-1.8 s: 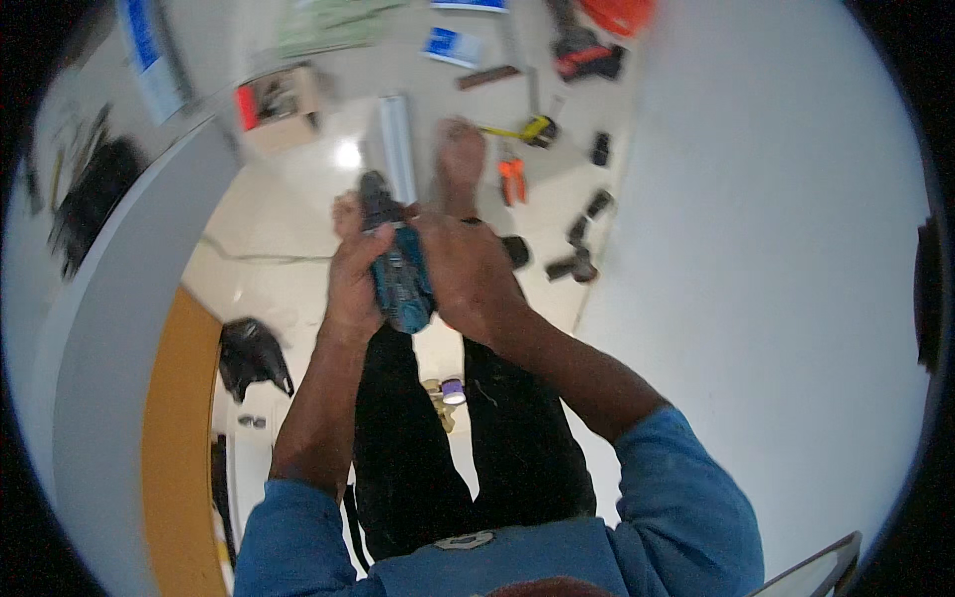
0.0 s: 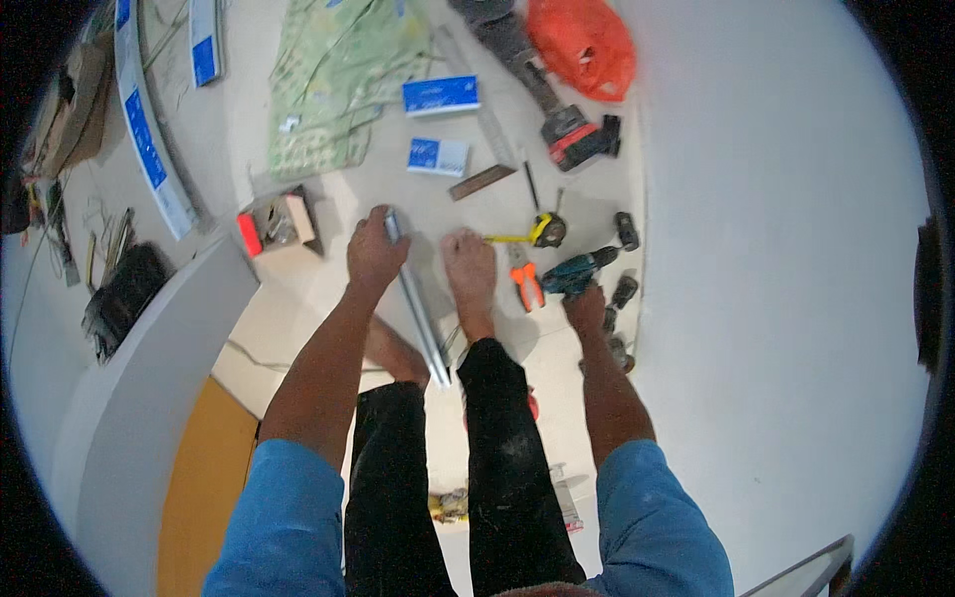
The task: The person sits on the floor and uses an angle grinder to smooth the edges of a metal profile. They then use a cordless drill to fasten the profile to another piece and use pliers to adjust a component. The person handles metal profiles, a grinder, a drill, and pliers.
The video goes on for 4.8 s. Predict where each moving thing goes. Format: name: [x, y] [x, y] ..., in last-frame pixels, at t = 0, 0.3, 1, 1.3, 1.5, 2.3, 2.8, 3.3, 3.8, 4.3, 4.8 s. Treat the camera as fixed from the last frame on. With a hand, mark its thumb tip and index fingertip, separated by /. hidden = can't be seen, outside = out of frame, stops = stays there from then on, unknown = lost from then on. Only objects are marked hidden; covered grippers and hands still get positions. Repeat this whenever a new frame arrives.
teal cordless drill: [573, 278] [567, 269] [562, 270] [562, 270] [562, 270] [554, 260] [552, 292] [510, 349] [458, 404] [444, 392] [451, 379]
short aluminium profile: [419, 303] [417, 294] [413, 281] stops
left hand: [402, 238]/[378, 207] [402, 226]/[373, 198] [380, 368]/[369, 356] [396, 374]/[386, 365] [372, 359]/[378, 343] [394, 327]/[391, 319] [435, 301]/[431, 290] [519, 273]/[525, 296] [478, 317]/[479, 340] [458, 308]/[466, 329] [489, 315]/[476, 326]
right hand: [561, 292]/[577, 278] [565, 272]/[587, 251] [514, 365]/[525, 352] [521, 369]/[532, 357] [520, 365]/[532, 355] [556, 245]/[568, 251] [542, 288]/[563, 281] [499, 361]/[516, 342] [502, 426]/[513, 409] [477, 410]/[488, 384] [477, 394]/[489, 372]

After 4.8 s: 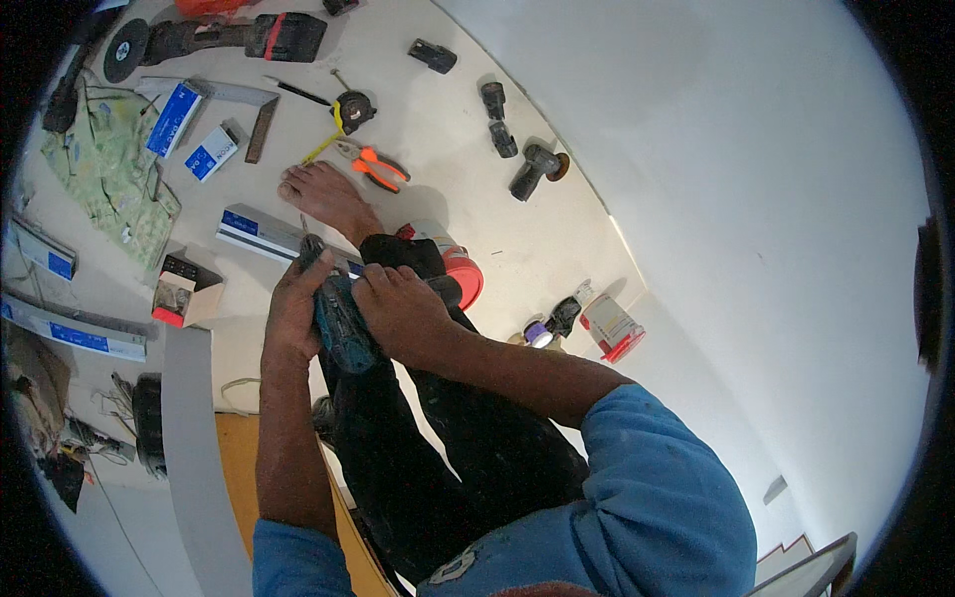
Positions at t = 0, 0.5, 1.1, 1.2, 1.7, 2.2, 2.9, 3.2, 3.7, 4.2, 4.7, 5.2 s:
teal cordless drill: [343, 313] [333, 309] [338, 300] [338, 300] [317, 308] [304, 296] [295, 303] [298, 311] [282, 307] [295, 292] [301, 293] [321, 305]
left hand: [321, 246]/[332, 255] [333, 273]/[332, 264] [324, 262]/[324, 261] [310, 256]/[321, 262] [260, 286]/[288, 269] [274, 321]/[276, 273] [258, 249]/[259, 261] [259, 255]/[263, 265] [254, 253]/[257, 266] [265, 228]/[264, 236] [258, 233]/[260, 244] [292, 258]/[291, 265]
right hand: [368, 314]/[365, 288] [365, 312]/[363, 292] [368, 314]/[354, 281] [360, 304]/[348, 276] [341, 317]/[326, 273] [373, 288]/[379, 253] [344, 327]/[353, 298] [348, 336]/[356, 309] [329, 351]/[300, 296] [342, 323]/[361, 307] [338, 325]/[357, 299] [361, 337]/[379, 319]

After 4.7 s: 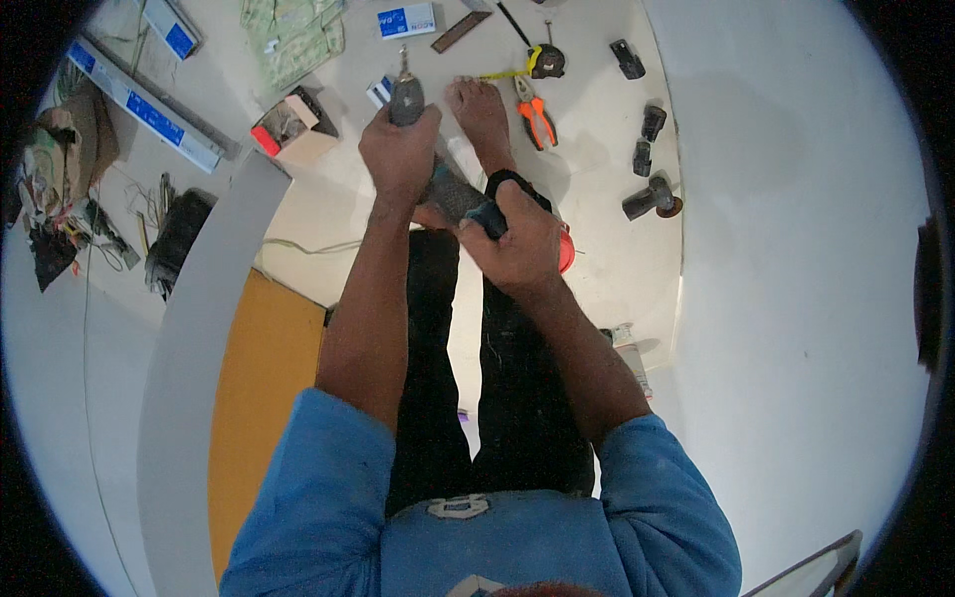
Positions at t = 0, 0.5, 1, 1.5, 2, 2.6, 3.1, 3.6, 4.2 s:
teal cordless drill: [439, 182] [430, 208] [460, 319] [532, 317] [536, 354] [472, 532] [474, 586] [511, 560] [492, 511]
left hand: [430, 110]/[419, 122] [443, 150]/[432, 157] [474, 220]/[460, 218] [532, 203]/[509, 184] [545, 198]/[471, 153] [511, 317]/[489, 254] [434, 410]/[436, 350] [565, 352]/[506, 313] [508, 318]/[449, 291]
right hand: [469, 225]/[498, 212] [484, 246]/[508, 240] [507, 349]/[533, 311] [597, 313]/[624, 290] [607, 347]/[640, 343] [572, 575]/[657, 519] [553, 573]/[610, 551] [583, 557]/[637, 530] [569, 444]/[553, 435]

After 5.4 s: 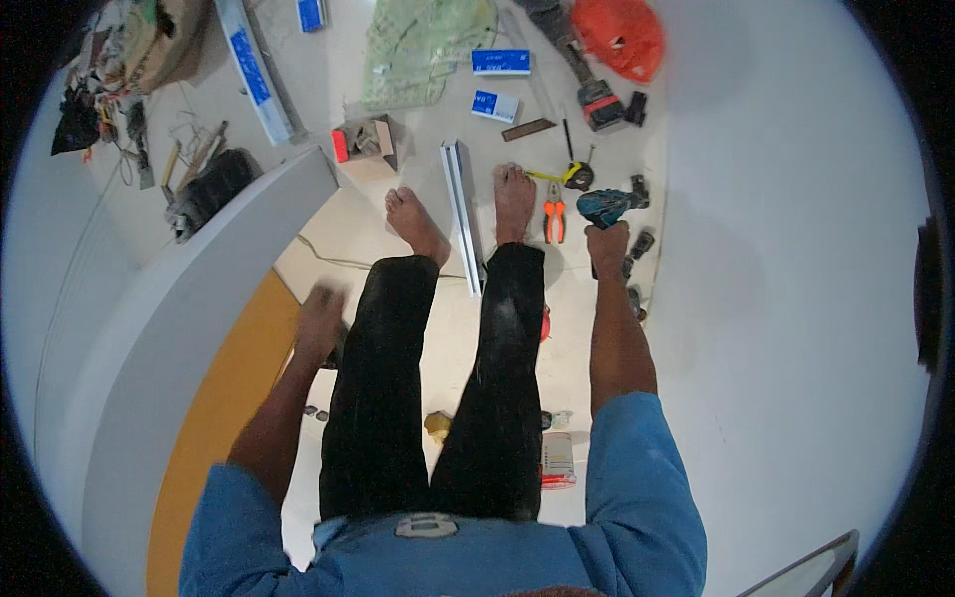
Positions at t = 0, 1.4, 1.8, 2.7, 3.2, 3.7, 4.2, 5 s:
short aluminium profile: [463, 218] [458, 189] [459, 178] [456, 188] [454, 179] stops
left hand: [343, 293]/[334, 290] [454, 165]/[457, 135] [455, 148]/[456, 126] [460, 153]/[462, 125] [441, 93]/[438, 62] [438, 100]/[435, 65] [426, 95]/[430, 59] [411, 64]/[419, 50]
right hand: [590, 228]/[609, 225] [451, 204]/[474, 187] [456, 192]/[477, 176] [466, 193]/[494, 173] outside outside outside [621, 203]/[637, 202]

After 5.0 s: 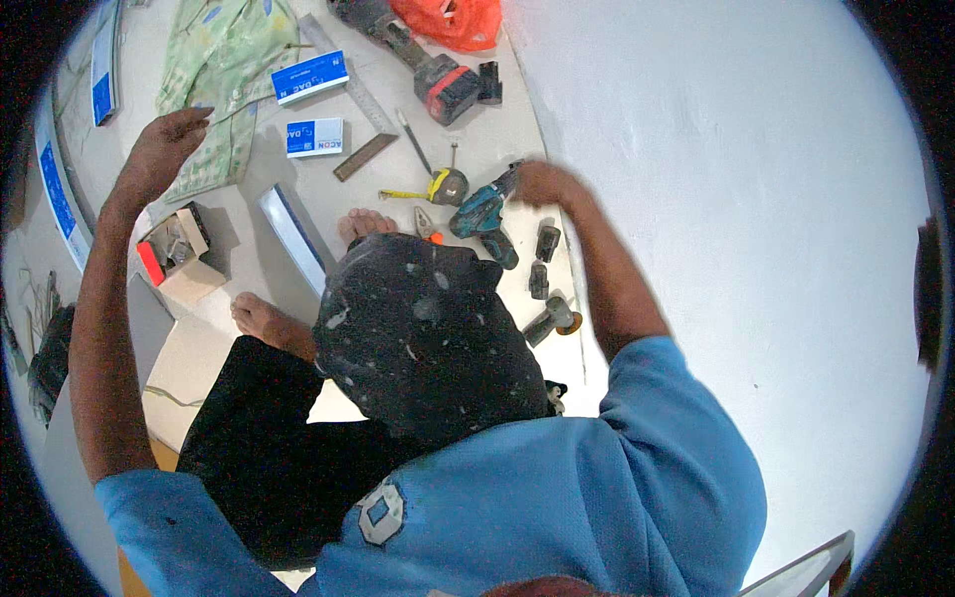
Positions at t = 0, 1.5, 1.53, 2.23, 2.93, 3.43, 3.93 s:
teal cordless drill: [482, 213] [204, 495] [204, 485] [291, 578] outside [339, 580] [359, 572]
orange-handled pliers: [428, 228] hidden hidden [463, 234] [380, 404] [307, 459] [343, 417]
right hand: [507, 208]/[523, 199] [426, 232]/[434, 228] [426, 234]/[433, 231] [502, 366]/[503, 274] [489, 527]/[486, 509] [430, 521]/[369, 550] [471, 469]/[391, 515]

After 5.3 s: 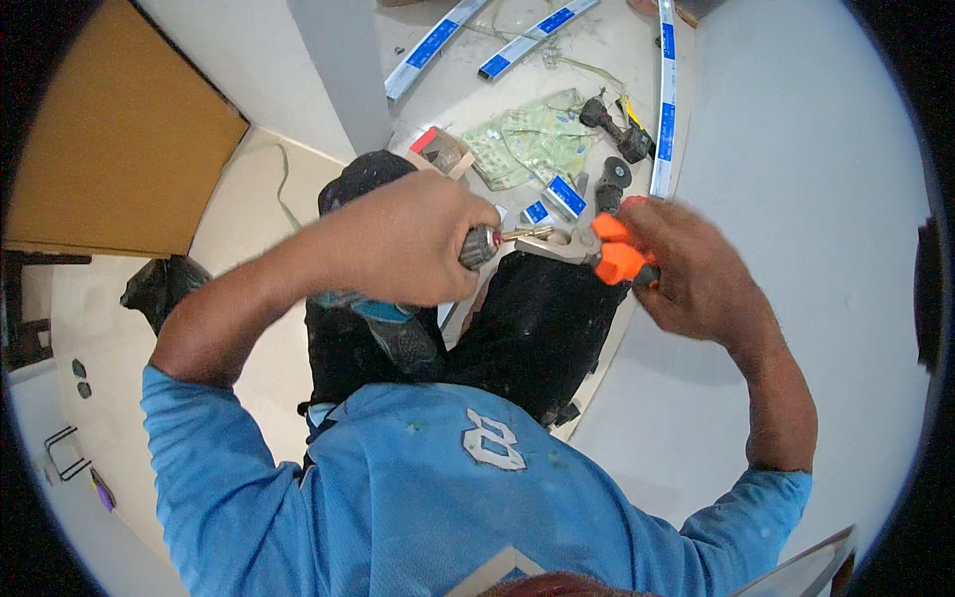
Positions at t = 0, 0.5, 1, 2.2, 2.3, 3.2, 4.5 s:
teal cordless drill: [385, 309] [355, 308] [383, 305] [381, 327] [378, 333] [374, 318] [379, 339]
orange-handled pliers: [606, 248] [748, 220] [588, 240] [594, 266] [590, 272] [561, 257] [527, 267]
left hand: [457, 277]/[461, 256] [406, 245]/[402, 236] [448, 261]/[435, 252] [452, 300]/[447, 282] [453, 309]/[445, 290] [447, 287]/[434, 277] [447, 290]/[439, 270]
right hand: [653, 274]/[625, 219] [745, 254]/[745, 228] [603, 276]/[600, 230] [632, 298]/[604, 252] [632, 303]/[600, 254] [577, 288]/[583, 253] [534, 312]/[539, 269]

